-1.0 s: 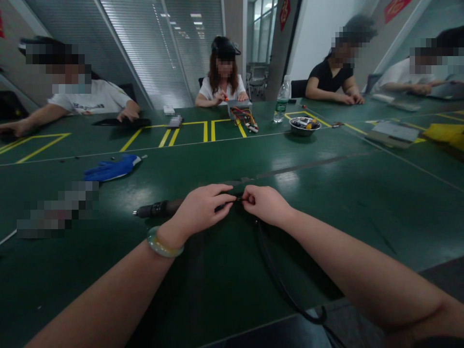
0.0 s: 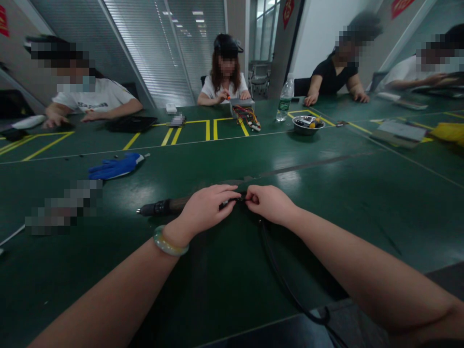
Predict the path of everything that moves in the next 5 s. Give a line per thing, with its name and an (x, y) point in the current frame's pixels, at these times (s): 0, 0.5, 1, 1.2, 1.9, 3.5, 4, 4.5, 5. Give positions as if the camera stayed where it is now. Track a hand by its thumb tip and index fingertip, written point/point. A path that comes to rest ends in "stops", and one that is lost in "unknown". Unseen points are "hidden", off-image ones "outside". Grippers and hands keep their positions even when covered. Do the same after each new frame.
black corded electric screwdriver: (192, 204) (191, 204) (192, 204) (192, 204) (189, 203) (380, 155) (351, 163) (339, 166) (185, 204)
left hand: (233, 204)/(241, 197) (233, 204)/(242, 197) (234, 204)/(241, 196) (233, 204)/(241, 196) (233, 202)/(242, 194) (229, 218)/(231, 225) (230, 218)/(231, 225) (230, 213)/(235, 219) (212, 188)/(221, 183)

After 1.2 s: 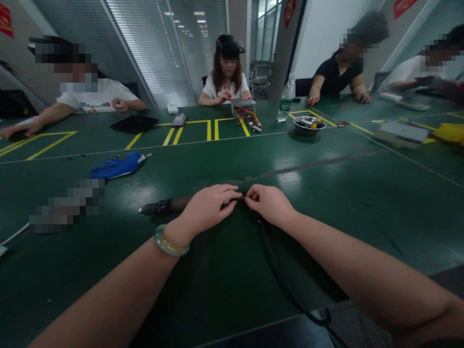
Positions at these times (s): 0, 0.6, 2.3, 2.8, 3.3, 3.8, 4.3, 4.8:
black corded electric screwdriver: (194, 204) (191, 203) (382, 156) (353, 163) (340, 167) (186, 204) (186, 200) (189, 204)
left hand: (234, 204)/(242, 196) (233, 202)/(243, 194) (230, 218)/(232, 225) (231, 218)/(232, 225) (231, 213)/(236, 219) (214, 188)/(222, 183) (219, 187)/(219, 183) (230, 200)/(231, 188)

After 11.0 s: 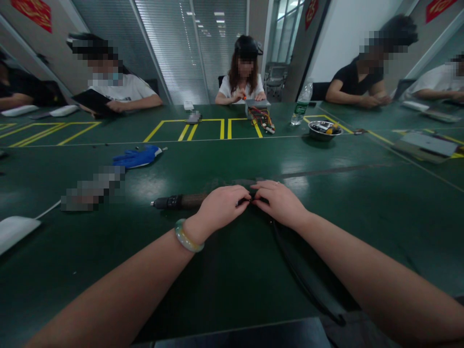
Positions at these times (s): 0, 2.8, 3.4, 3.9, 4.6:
black corded electric screwdriver: (202, 200) (376, 179) (210, 200) (206, 203) (201, 197)
left hand: (247, 204)/(250, 200) (252, 230)/(257, 227) (242, 189)/(240, 167) (249, 204)/(242, 191) (240, 201)/(233, 183)
right hand: (256, 202)/(256, 202) (382, 193)/(389, 191) (241, 207)/(232, 193) (307, 226)/(322, 233) (253, 193)/(267, 205)

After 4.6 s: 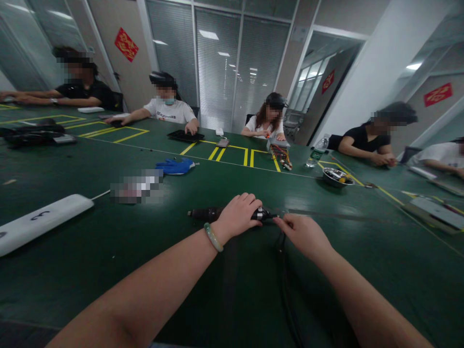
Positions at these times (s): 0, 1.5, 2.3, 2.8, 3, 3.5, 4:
black corded electric screwdriver: (229, 214) (231, 224) (230, 223) stops
left hand: (262, 225)/(259, 208) (269, 233)/(271, 226) stops
right hand: (277, 221)/(286, 235) (283, 244)/(279, 236) (281, 232)/(279, 229) (276, 233)/(275, 233) stops

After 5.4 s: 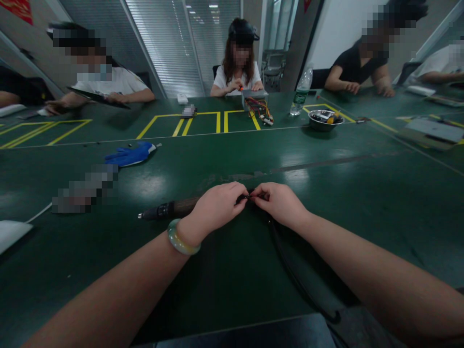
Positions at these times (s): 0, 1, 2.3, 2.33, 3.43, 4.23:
black corded electric screwdriver: (194, 205) (195, 204) hidden hidden (329, 182) (203, 194)
left hand: (245, 202)/(247, 196) (246, 202)/(248, 194) (254, 218)/(266, 213) (254, 219)/(266, 213) (252, 209)/(265, 205) (236, 183)/(236, 173)

